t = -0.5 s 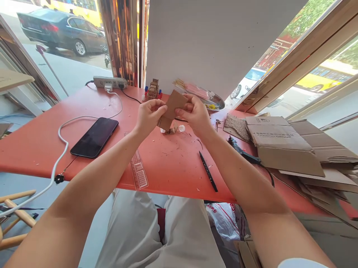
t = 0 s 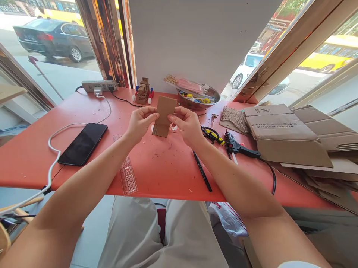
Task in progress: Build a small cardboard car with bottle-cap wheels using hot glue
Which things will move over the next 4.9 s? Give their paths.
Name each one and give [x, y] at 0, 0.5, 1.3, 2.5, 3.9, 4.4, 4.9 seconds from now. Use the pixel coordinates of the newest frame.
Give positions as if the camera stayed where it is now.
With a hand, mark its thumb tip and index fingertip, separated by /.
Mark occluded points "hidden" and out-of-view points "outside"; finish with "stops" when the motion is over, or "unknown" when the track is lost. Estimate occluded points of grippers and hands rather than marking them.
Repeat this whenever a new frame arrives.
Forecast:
left hand: [159, 114]/[157, 114] [158, 115]/[155, 113] [161, 117]/[158, 115] [162, 118]/[159, 116] [162, 120]/[157, 117] [165, 119]/[159, 115] [165, 119]/[160, 116]

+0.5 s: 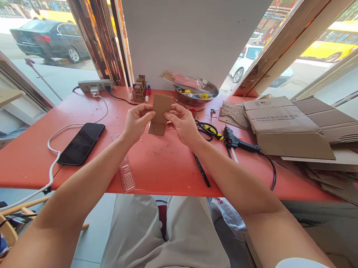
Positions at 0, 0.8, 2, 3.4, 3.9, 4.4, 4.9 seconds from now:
left hand: [155, 113]/[152, 111] [158, 115]/[155, 113] [158, 115]/[155, 113] [158, 118]/[154, 114] [161, 117]/[155, 113] [161, 117]/[156, 114] [163, 107]/[162, 118]
right hand: [156, 113]/[162, 114] [161, 112]/[163, 113] [161, 114]/[162, 113] [158, 116]/[163, 115] [156, 115]/[163, 114] [158, 116]/[164, 114] [163, 117]/[167, 118]

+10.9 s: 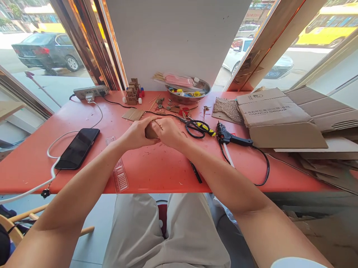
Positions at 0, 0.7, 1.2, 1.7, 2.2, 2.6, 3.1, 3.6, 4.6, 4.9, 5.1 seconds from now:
folded brown cardboard strip: [150, 130] [149, 118] [147, 117] [147, 123] [156, 110] [156, 119] [155, 119] [155, 124] [159, 116] stops
cardboard chassis with white bottle-cap wheels: [152, 128] [152, 128] [152, 128] [152, 128] [152, 128] [152, 128] [152, 128] [149, 128] [153, 118] [150, 119] [150, 119]
left hand: [159, 140]/[162, 120] [152, 115]/[151, 115] [150, 116]/[151, 117] [151, 112]/[153, 121] [141, 107]/[142, 104] [141, 115]/[142, 113] [142, 120]/[144, 117] [148, 131]/[145, 128] [152, 123]/[150, 121] [151, 108]/[160, 115] [151, 106]/[158, 112]
right hand: [146, 122]/[149, 134] [151, 115]/[145, 110] [149, 110]/[137, 106] [144, 122]/[138, 107] [155, 115]/[149, 96] [156, 125]/[140, 113] [157, 125]/[142, 113] [155, 127]/[142, 116] [154, 124]/[145, 111] [151, 124]/[143, 109] [150, 123]/[145, 106]

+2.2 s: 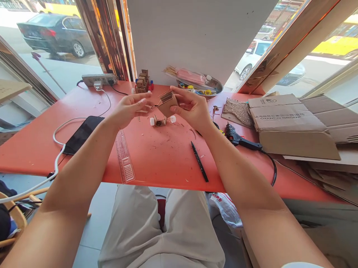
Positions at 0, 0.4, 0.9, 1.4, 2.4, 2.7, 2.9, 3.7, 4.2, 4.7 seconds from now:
folded brown cardboard strip: [167, 104] [165, 113] [164, 114] [163, 118] [169, 110] [167, 110] [168, 109] [161, 109] stops
cardboard chassis with white bottle-cap wheels: [161, 121] [161, 121] [161, 121] [157, 122] [162, 112] [159, 113] [159, 112] [158, 118] [159, 114] [158, 110]
left hand: [152, 100]/[152, 96] [150, 107]/[151, 106] [151, 113]/[152, 111] [155, 125]/[152, 122] [161, 117]/[158, 115] [163, 101]/[170, 110] [163, 99]/[168, 107] [152, 96]/[166, 103] [156, 98]/[166, 105] [155, 96]/[166, 102]
right hand: [166, 109]/[161, 89] [165, 119]/[149, 106] [165, 119]/[152, 106] [163, 122]/[150, 109] [163, 118]/[155, 104] [161, 118]/[154, 101] [160, 116]/[156, 98] [154, 110]/[153, 101] [152, 108]/[155, 94] [157, 111]/[155, 99]

